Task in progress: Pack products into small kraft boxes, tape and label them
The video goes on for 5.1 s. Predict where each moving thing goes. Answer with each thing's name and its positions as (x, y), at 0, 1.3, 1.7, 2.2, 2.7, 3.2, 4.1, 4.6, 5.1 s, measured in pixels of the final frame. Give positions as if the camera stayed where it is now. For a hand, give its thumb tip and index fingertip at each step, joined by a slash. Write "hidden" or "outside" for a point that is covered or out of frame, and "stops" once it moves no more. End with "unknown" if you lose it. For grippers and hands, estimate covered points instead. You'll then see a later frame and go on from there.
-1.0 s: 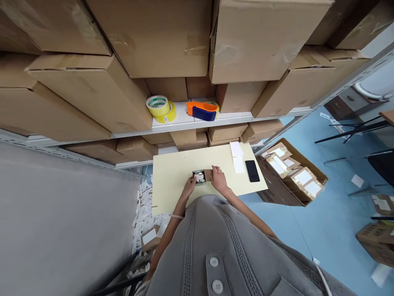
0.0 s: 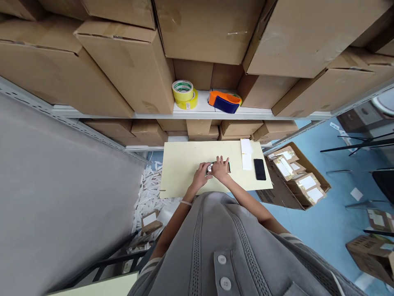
small green and white product box: (211, 169) (181, 142) (181, 143) (179, 148) stops
mint green bottle with steel lid: (211, 169) (235, 166) (224, 177) (231, 177) (232, 179) (234, 174) (311, 121) (281, 134) (308, 139)
left hand: (211, 177)/(211, 164) (185, 151)/(176, 142) (185, 152)/(173, 143) (230, 182)/(232, 169) (227, 182)/(230, 178) (229, 177)/(229, 173) (254, 133)/(235, 108) (240, 132)/(224, 116) (264, 149)/(251, 126)
right hand: (209, 171)/(213, 165) (232, 169)/(237, 164) (224, 181)/(226, 173) (223, 181)/(224, 173) (219, 181)/(220, 176) (219, 181)/(219, 173) (293, 118)/(283, 114) (266, 131)/(253, 140) (267, 134)/(257, 145)

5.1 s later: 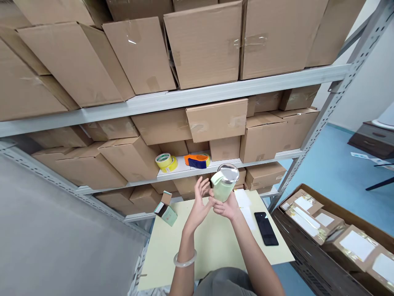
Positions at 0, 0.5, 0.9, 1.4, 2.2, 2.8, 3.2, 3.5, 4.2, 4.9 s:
small green and white product box: (166, 212) (166, 212) (166, 212) (166, 212) (166, 212) (166, 208) (182, 206) (196, 204) (205, 223) (206, 226)
mint green bottle with steel lid: (224, 183) (201, 190) (167, 198) (195, 205) (213, 204) (223, 219) (225, 218) (225, 218) (229, 222) (229, 223)
left hand: (214, 199)/(202, 178) (215, 203)/(207, 194) (167, 191)/(173, 186) (213, 216)/(203, 205) (189, 239)/(188, 229) (168, 217)/(171, 211) unknown
right hand: (222, 183)/(213, 195) (218, 186)/(209, 199) (224, 185)/(218, 189) (204, 190)/(205, 180) (221, 206)/(222, 201) (230, 224)/(230, 216) (235, 229)/(235, 205) (218, 222)/(221, 195) (231, 226)/(231, 214) (230, 226)/(233, 214)

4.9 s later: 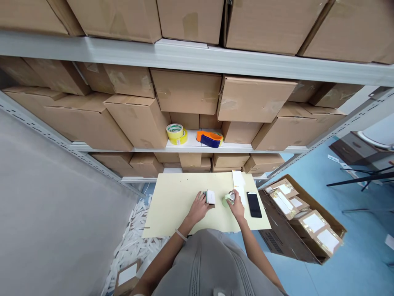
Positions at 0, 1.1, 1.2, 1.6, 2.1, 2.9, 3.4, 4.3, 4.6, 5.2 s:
mint green bottle with steel lid: (229, 198) (239, 184) (241, 177) (219, 190) (219, 191) (210, 195) (211, 196) hidden hidden hidden
left hand: (211, 208)/(213, 204) (213, 204)/(217, 195) (213, 204)/(217, 195) (214, 205)/(218, 200) (209, 202)/(207, 197) (211, 204)/(208, 191) (207, 197)/(210, 196) (208, 196)/(210, 199) (206, 197)/(208, 198) (201, 200)/(203, 197)
right hand: (230, 200)/(233, 192) (241, 188)/(252, 181) (245, 183)/(257, 175) (225, 189)/(232, 182) (219, 192)/(220, 180) (222, 191)/(224, 183) (219, 190)/(215, 187) (211, 196)/(210, 188) (210, 197)/(208, 188) (208, 201)/(206, 190)

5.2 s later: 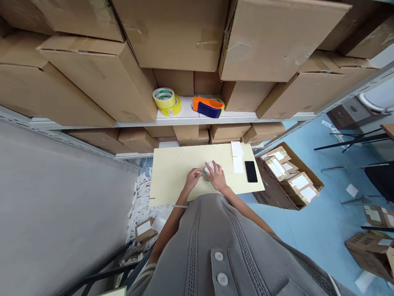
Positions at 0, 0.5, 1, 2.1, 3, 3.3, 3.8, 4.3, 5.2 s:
small green and white product box: (207, 171) (209, 170) (203, 165) (159, 164) (164, 165) stops
left hand: (201, 173)/(203, 170) (206, 169)/(207, 167) (200, 166)/(201, 162) (154, 165)/(149, 158) (140, 287)/outside outside unknown
right hand: (209, 173)/(206, 163) (207, 175)/(205, 164) (203, 169)/(198, 160) (158, 170)/(150, 158) (203, 190)/(198, 176) (187, 226)/(176, 211) outside outside unknown

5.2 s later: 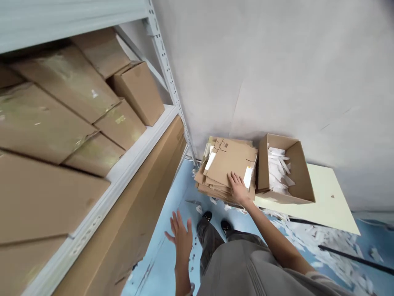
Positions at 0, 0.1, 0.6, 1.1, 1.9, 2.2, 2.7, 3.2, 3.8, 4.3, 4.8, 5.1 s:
folding kraft shipping box: (232, 163) (233, 163) (241, 155) (320, 209) outside hidden hidden hidden hidden outside hidden hidden
left hand: (187, 220)/(178, 212) (189, 203)/(183, 193) (204, 163)/(202, 154) (267, 177)/(265, 168) outside outside outside outside outside outside outside outside
right hand: (233, 189)/(228, 174) (237, 190)/(229, 174) (254, 182)/(250, 165) (390, 295)/(380, 277) unknown

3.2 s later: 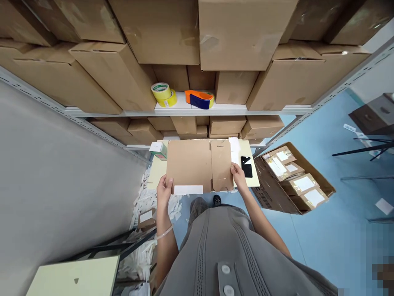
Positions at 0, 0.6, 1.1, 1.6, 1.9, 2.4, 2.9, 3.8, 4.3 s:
folding kraft shipping box: (199, 166) (192, 157) (201, 163) (203, 166) (202, 165) (199, 159) stops
left hand: (172, 179)/(169, 175) (175, 168)/(172, 163) (185, 172)/(182, 166) (187, 167)/(185, 166) (186, 165)/(186, 169) (182, 157)/(184, 161) (187, 161)/(178, 158) (191, 168)/(188, 159) (189, 162)/(181, 155)
right hand: (230, 167)/(228, 163) (221, 155)/(221, 153) (221, 156)/(226, 155) (216, 163)/(223, 156) (214, 165)/(218, 156) (215, 163)/(214, 154) (211, 162)/(214, 153) (205, 155)/(211, 157) (211, 154)/(215, 154)

